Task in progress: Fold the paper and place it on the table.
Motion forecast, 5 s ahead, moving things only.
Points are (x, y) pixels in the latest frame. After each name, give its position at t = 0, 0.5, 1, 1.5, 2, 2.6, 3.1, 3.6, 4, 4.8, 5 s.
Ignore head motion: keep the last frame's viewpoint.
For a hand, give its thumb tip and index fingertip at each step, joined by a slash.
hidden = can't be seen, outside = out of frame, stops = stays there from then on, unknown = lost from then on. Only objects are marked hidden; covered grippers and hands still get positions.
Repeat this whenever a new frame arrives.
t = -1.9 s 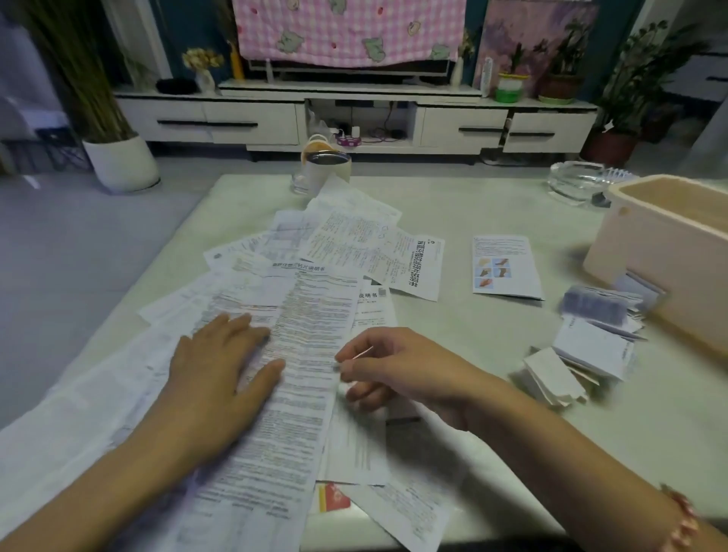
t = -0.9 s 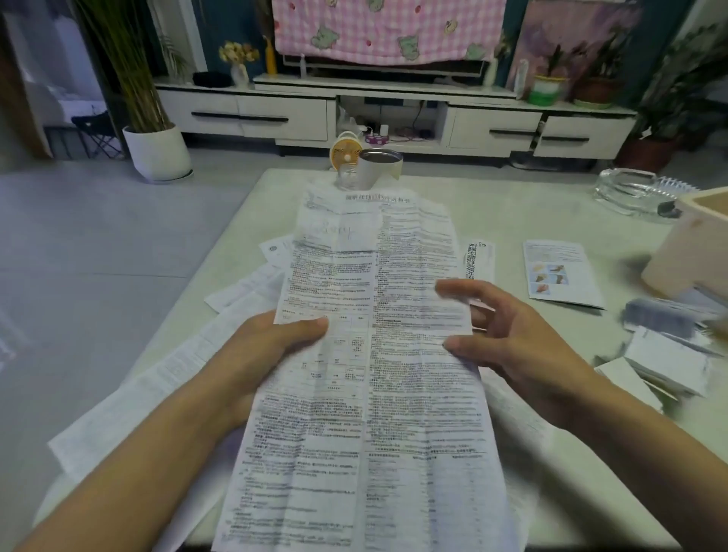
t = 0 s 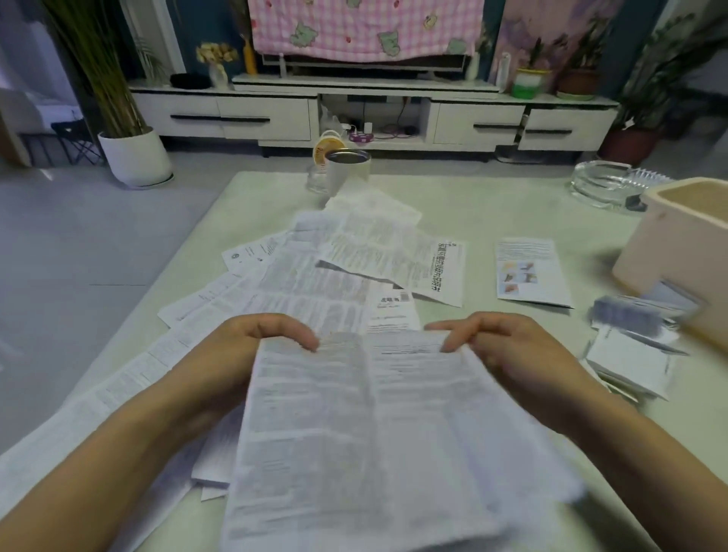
long creased two-column leaflet: (381, 438) (431, 475) (441, 381) (424, 356) (419, 386) (438, 362) (423, 410) (417, 398) (431, 388) (423, 441) (406, 408)
left hand: (298, 360)/(321, 361) (381, 396)/(401, 404) (368, 313)/(366, 309) (352, 329)/(358, 316) (324, 352)/(344, 364) (369, 310)/(379, 320) (362, 377)/(406, 378) (385, 381)/(395, 354) (436, 385)/(406, 357) (418, 368)/(411, 424) (395, 342)/(395, 388)
right hand: (463, 350)/(451, 358) (416, 414)/(430, 409) (481, 304)/(482, 322) (473, 329)/(455, 310) (503, 346)/(490, 352) (451, 349)/(457, 352) (451, 379)/(440, 391) (464, 344)/(435, 349) (403, 404)/(405, 395) (390, 387)/(421, 439) (411, 380)/(445, 437)

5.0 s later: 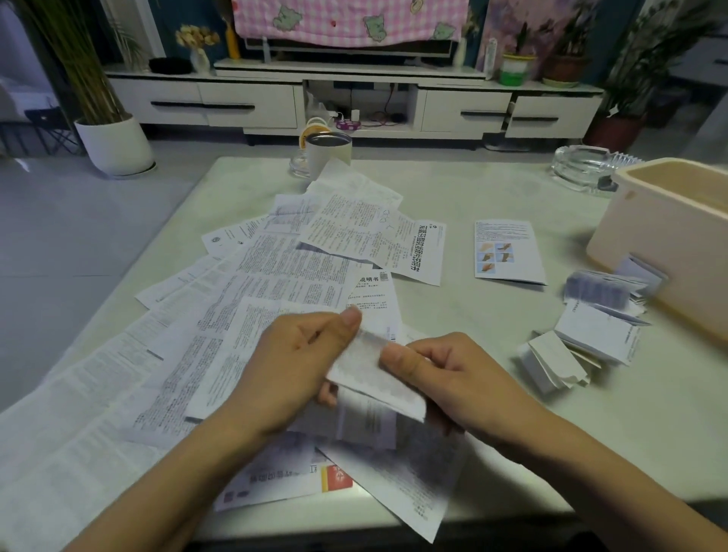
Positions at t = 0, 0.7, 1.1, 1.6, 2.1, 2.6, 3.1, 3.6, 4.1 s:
long creased two-column leaflet: (373, 373) (387, 364) (386, 357) (566, 300) (525, 355) (533, 335) (553, 337) stops
small leaflet with blue logo: (250, 353) (250, 353) (250, 353) (250, 353) (250, 353) (250, 353) (335, 374) (309, 377) (327, 295)
left hand: (362, 311)/(367, 358) (366, 318)/(378, 349) (347, 331)/(356, 362) (396, 370)/(417, 377) (392, 370)/(413, 379) (379, 367)/(400, 373) (359, 379)/(331, 313) (346, 458)/(344, 328) (309, 303)/(328, 330)
right hand: (378, 347)/(412, 401) (388, 338)/(406, 363) (395, 339)/(407, 357) (595, 296)/(603, 281) (538, 374)/(538, 362) (536, 337)/(525, 316) (449, 333)/(437, 327) (407, 353)/(377, 340) (420, 313)/(430, 276)

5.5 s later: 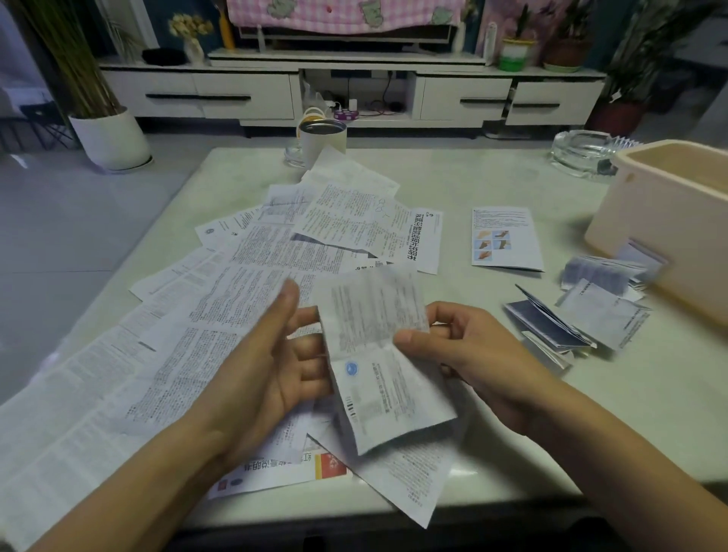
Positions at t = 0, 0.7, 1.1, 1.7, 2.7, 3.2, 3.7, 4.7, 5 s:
small leaflet with blue logo: (381, 353) (378, 388) (351, 364) (370, 387) (568, 277) (544, 326) (539, 333) (548, 311) (548, 311)
long densely printed leaflet: (245, 302) (245, 302) (245, 302) (245, 302) (245, 302) (245, 302) (245, 302) (285, 291) (279, 317)
left hand: (309, 289)/(360, 310) (358, 351)/(358, 352) (349, 327)/(350, 343) (359, 332)/(365, 366) (407, 295)/(424, 298) (572, 368)/(549, 309) (556, 358)/(546, 311) (363, 329)/(342, 276) (265, 311)/(267, 279)
right hand: (392, 340)/(399, 341) (402, 365)/(394, 387) (391, 321)/(365, 344) (365, 360)/(372, 363) (591, 272)/(601, 272) (553, 326)/(568, 332) (555, 336)/(576, 343) (443, 305)/(461, 311) (370, 363)/(359, 352)

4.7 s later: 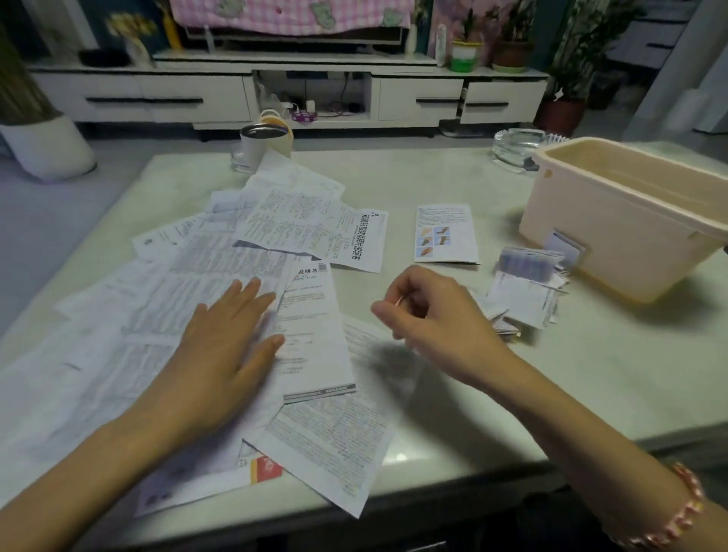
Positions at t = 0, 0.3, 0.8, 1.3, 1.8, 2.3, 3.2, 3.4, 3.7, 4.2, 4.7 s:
long densely printed leaflet: (188, 302) (227, 323) (227, 318) (215, 314) (230, 284) (248, 313) (236, 357) (243, 368) (234, 357) (259, 348) (283, 332)
left hand: (291, 332)/(277, 281) (195, 322)/(199, 288) (183, 339)/(193, 307) (60, 301)/(102, 287) (116, 313)/(137, 326) (186, 343)/(146, 312) (177, 338)/(195, 321) (167, 311)/(208, 304) (47, 406)/(177, 321) (223, 369)/(217, 340) (229, 335)/(248, 321)
right hand: (370, 303)/(386, 308) (303, 365)/(292, 355) (256, 389)/(259, 368) (268, 362)/(252, 336) (308, 354)/(284, 342) (250, 405)/(243, 327) (262, 419)/(234, 405) (275, 376)/(245, 371) (247, 340)/(242, 307) (254, 337)/(253, 315) (266, 330)/(264, 309)

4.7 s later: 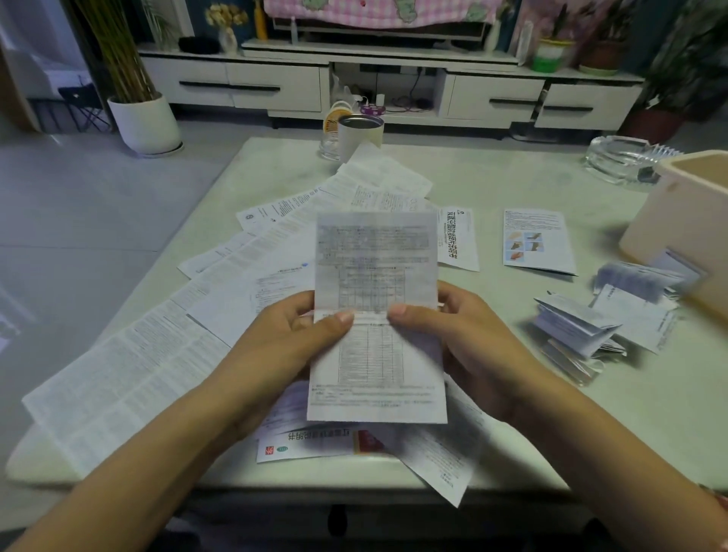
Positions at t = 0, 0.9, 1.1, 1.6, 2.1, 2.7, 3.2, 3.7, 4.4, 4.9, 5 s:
long densely printed leaflet: (377, 316) (380, 356) (371, 336) (371, 355) (400, 371) (478, 325) (562, 298) (627, 304) (685, 349) (724, 352) (724, 352)
left hand: (356, 311)/(368, 300) (358, 336)/(369, 336) (356, 316)/(364, 320) (338, 273)/(385, 305) (396, 297)/(377, 350) (485, 220)/(466, 285) (580, 200)/(541, 270) (631, 203)/(609, 274) (632, 237)/(575, 293) (525, 268)/(520, 245) (544, 276)/(534, 234)
right hand: (385, 311)/(378, 291) (419, 298)/(395, 295) (401, 308)/(387, 320) (369, 365)/(380, 361) (385, 323)/(377, 367) (475, 293)/(501, 339) (592, 290)/(597, 326) (709, 266)/(715, 330) outside outside outside

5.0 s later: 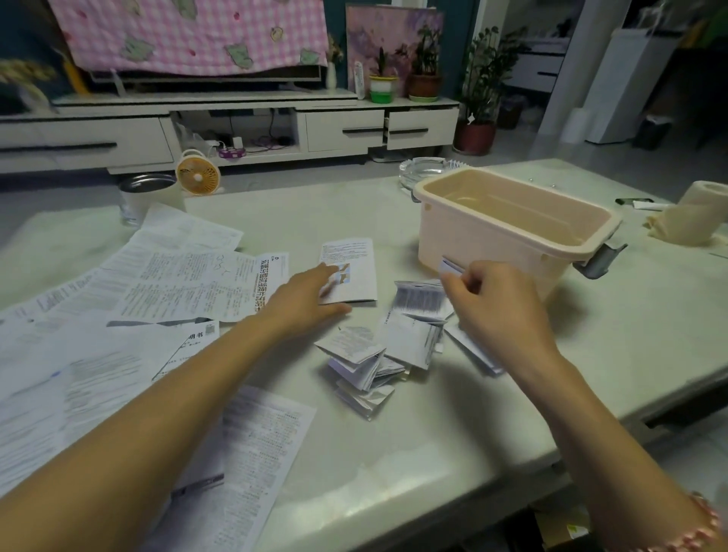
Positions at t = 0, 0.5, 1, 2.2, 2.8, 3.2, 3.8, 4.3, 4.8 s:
leaflet with bold black title: (202, 287) (202, 287) (210, 284) (155, 398) (101, 484) (132, 457) (156, 437) (142, 456) (113, 455)
left hand: (350, 305)/(339, 265) (348, 285)/(335, 265) (284, 323)/(252, 281) (90, 389)/(135, 366) (55, 437)/outside (15, 347)/(107, 359) (84, 408)/(116, 419) (138, 411)/(149, 416) (65, 364)/(137, 393)
right hand: (447, 265)/(459, 299) (422, 252)/(433, 285) (372, 246)/(382, 282) (219, 353)/(224, 344) (211, 331)/(193, 347) (182, 398)/(190, 399) (233, 385)/(196, 397) (201, 357)/(180, 393) (138, 462)/(150, 463)

